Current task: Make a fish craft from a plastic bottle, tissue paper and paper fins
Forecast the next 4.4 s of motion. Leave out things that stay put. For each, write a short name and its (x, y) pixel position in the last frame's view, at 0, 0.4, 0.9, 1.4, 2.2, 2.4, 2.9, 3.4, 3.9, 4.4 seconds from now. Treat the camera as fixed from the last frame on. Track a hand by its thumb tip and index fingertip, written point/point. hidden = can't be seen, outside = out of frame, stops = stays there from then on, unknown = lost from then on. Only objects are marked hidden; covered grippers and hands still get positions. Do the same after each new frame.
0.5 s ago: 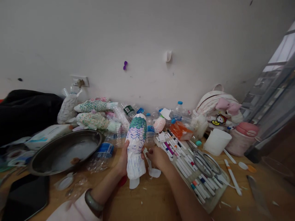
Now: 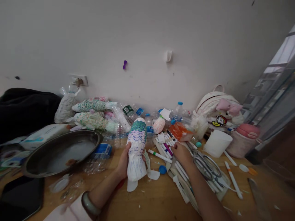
tissue-covered bottle fish with green and purple scales: (137, 149) (137, 150) (131, 146) (131, 150) (129, 147) stops
white marker with green band: (159, 155) (159, 155) (157, 155) (166, 142) (160, 151) (159, 151) (161, 149) (159, 156) stops
left hand: (132, 142)/(143, 149) (132, 143)/(143, 150) (129, 137)/(139, 140) (136, 145)/(135, 142) (152, 160)/(153, 153) (152, 160)/(154, 157) (151, 158)/(154, 157) (146, 167)/(149, 169) (144, 167)/(146, 170) (144, 166)/(145, 169)
right hand: (173, 146)/(174, 150) (171, 147)/(173, 151) (161, 159)/(158, 155) (164, 145)/(160, 141) (153, 156)/(149, 156) (153, 152)/(150, 156) (159, 148)/(157, 151) (154, 158)/(154, 160) stops

